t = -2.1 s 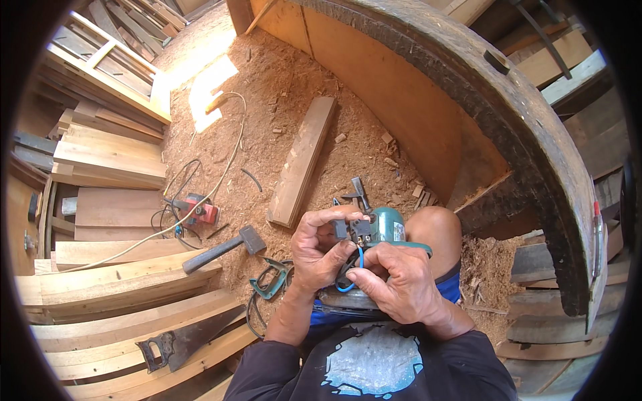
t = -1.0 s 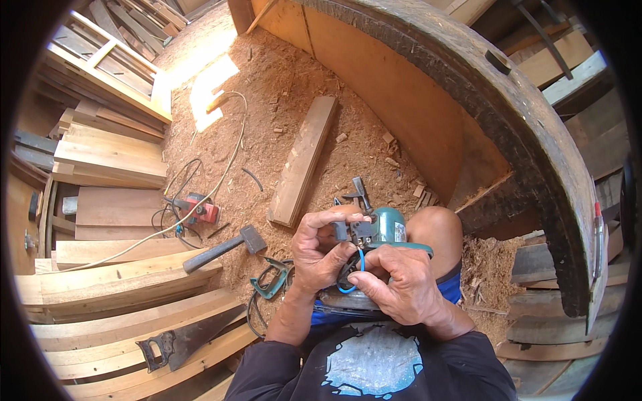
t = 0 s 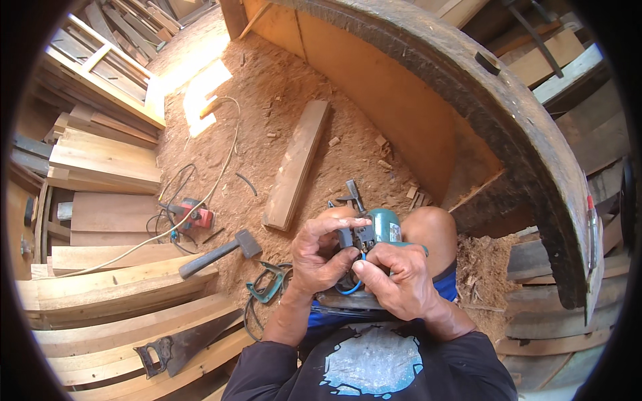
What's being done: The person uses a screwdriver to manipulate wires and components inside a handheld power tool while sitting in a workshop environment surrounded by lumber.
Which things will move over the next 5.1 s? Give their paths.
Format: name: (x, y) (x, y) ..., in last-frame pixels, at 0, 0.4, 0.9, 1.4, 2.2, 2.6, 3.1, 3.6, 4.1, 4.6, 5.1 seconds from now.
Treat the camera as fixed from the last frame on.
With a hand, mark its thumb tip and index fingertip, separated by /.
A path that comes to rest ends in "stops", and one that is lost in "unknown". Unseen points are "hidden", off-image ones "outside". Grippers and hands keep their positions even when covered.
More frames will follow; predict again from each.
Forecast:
screwdriver with clear handle and red collar: (592, 229) (592, 229) (592, 229) (592, 229) (592, 229) (592, 229) (592, 229) (593, 217) (530, 246) (448, 265) (449, 263)
teal circular saw: (379, 249) (377, 251) (395, 253) (391, 247) (386, 254) (386, 261) (396, 263) stops
black trigger switch with blue wire: (358, 236) (357, 229) (375, 229) (361, 217) (365, 224) (366, 227) (362, 224) (369, 227) (371, 231) (374, 235) (377, 238)
left hand: (357, 251)/(346, 222) (358, 247)/(344, 213) (371, 244)/(361, 212) (357, 232)/(351, 201) (364, 241)/(354, 207) (367, 243)/(356, 210) (361, 239)/(351, 210) (365, 241)/(358, 210) (366, 248)/(360, 213) unknown
right hand: (358, 268)/(370, 275) (357, 263)/(367, 272) (371, 268)/(381, 270) (375, 262)/(377, 265) (381, 263)/(381, 258) (413, 255)/(413, 246) (497, 257)/(503, 240) (596, 220)/(603, 212) (551, 267)/(552, 237) (471, 286)/(472, 257) (477, 284)/(469, 261)

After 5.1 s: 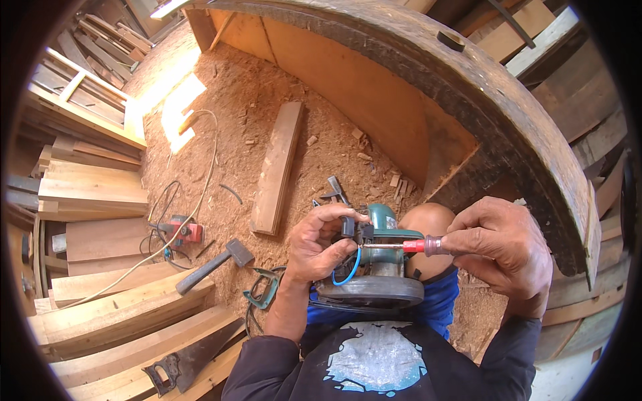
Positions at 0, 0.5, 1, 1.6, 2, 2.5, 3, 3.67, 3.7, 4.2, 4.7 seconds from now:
screwdriver with clear handle and red collar: (431, 246) (429, 243) (430, 245) (429, 242) (431, 245) (427, 245) (424, 240) (541, 125) (543, 126) (542, 126) (546, 131)
black trigger switch with blue wire: (357, 230) (355, 227) (355, 228) (353, 225) stops
left hand: (355, 245)/(349, 211) (356, 243)/(348, 208) (355, 244)/(347, 210) (354, 241)/(347, 208) (353, 241)/(345, 208) (351, 241)/(343, 207) (346, 240)/(338, 204) stops
right hand: (464, 263)/(451, 240) (460, 258)/(454, 236) (453, 258)/(466, 237) (458, 250)/(469, 218) (457, 259)/(462, 230) (459, 256)/(455, 237) (459, 254)/(451, 238) (552, 143)/(553, 134) (553, 143)/(554, 135) (557, 128)/(564, 119) (387, 255)/(383, 235)

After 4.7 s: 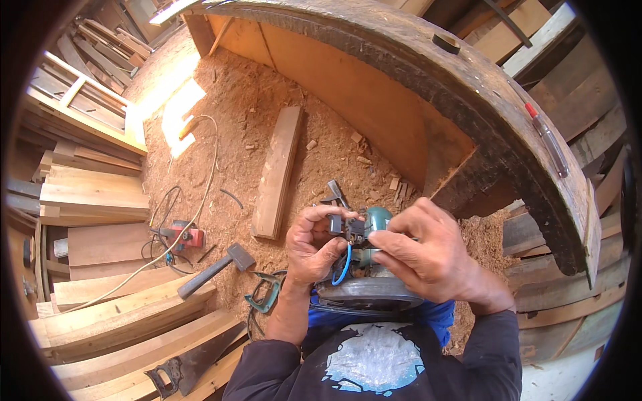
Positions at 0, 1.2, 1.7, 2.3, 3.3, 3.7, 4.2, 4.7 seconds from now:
black trigger switch with blue wire: (348, 227) (338, 230) (337, 232) (337, 235) (343, 231) (345, 233) stops
left hand: (345, 244)/(336, 210) (342, 245)/(324, 216) (340, 247)/(323, 220) (339, 253)/(325, 214) (341, 251)/(337, 216) (345, 253)/(338, 218) stops
right hand: (384, 258)/(380, 238) (345, 270)/(358, 266) (356, 263)/(362, 260) (345, 274)/(357, 275) (342, 271)/(353, 272) (350, 269)/(361, 271) stops

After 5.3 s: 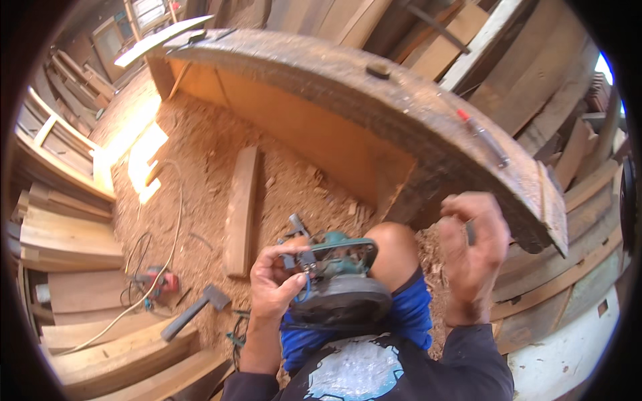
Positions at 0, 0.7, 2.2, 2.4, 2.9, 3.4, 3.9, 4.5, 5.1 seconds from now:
screwdriver with clear handle and red collar: (476, 131) (466, 180) (382, 265) (382, 265) (386, 262) (382, 264) (379, 254) (375, 255) (371, 261)
left hand: (308, 276)/(295, 248) (315, 275)/(303, 248) (319, 276)/(307, 246) stops
right hand: (443, 218)/(451, 205) (498, 204)/(488, 177) (414, 275)/(401, 249) (415, 275)/(400, 250) (419, 274)/(407, 248) (417, 271)/(403, 249) (404, 256)/(415, 221) (413, 265)/(410, 227) (407, 272)/(404, 247)

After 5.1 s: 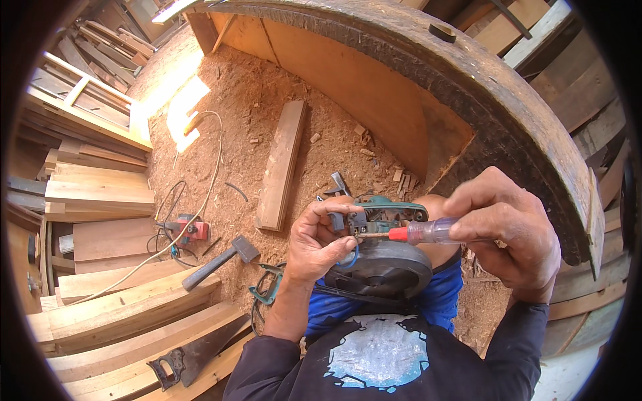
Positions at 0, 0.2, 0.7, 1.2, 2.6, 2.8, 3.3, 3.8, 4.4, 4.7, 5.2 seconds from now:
screwdriver with clear handle and red collar: (423, 233) (427, 226) (423, 232) (422, 232) (533, 111) (532, 110) (536, 116) stops
teal circular saw: (381, 251) (380, 251) (379, 250) (381, 250) (387, 249) (384, 249) (378, 252) (370, 256) (371, 263) (370, 263) (366, 261)
left hand: (356, 243)/(346, 208) (354, 243)/(344, 208) (355, 243)/(343, 208) (353, 241)/(344, 205) (350, 237)/(339, 206) (350, 238)/(340, 205) (353, 241)/(340, 208) (353, 245)/(340, 208) (358, 258)/(347, 202) (357, 249)/(349, 200) (353, 245)/(340, 201)
right hand: (458, 252)/(460, 222) (458, 240)/(467, 197) (456, 250)/(455, 223) (458, 256)/(454, 241) (549, 125)/(554, 118) (559, 121)/(566, 111) (380, 246)/(383, 235) (370, 252)/(361, 232) (371, 251)/(368, 236) (372, 244)/(368, 231) (363, 248)/(365, 238)

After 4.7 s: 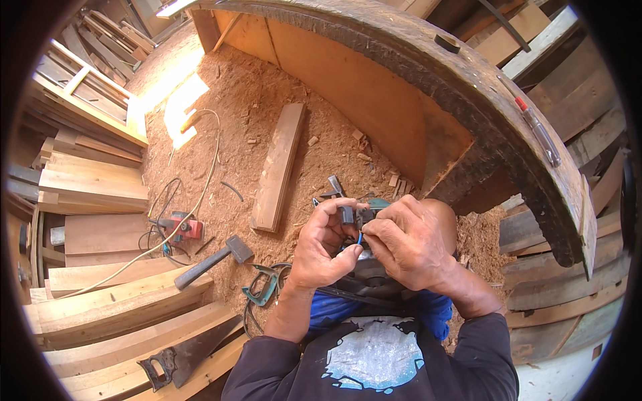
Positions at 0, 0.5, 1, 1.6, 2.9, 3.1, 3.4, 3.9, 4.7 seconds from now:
teal circular saw: (373, 261) (370, 259) (369, 261) (369, 264) (359, 259) (362, 259) stops
left hand: (360, 248)/(353, 199) (356, 243)/(344, 199) (359, 248)/(343, 204) (360, 255)/(342, 207) (354, 237)/(342, 202) stops
right hand: (375, 242)/(372, 229) (367, 245)/(369, 236) (363, 235)/(363, 239) (362, 233)/(364, 242) (362, 238)/(361, 226) (371, 241)/(365, 227) (375, 241)/(372, 227) (377, 243)/(374, 226) (370, 242)/(372, 230)

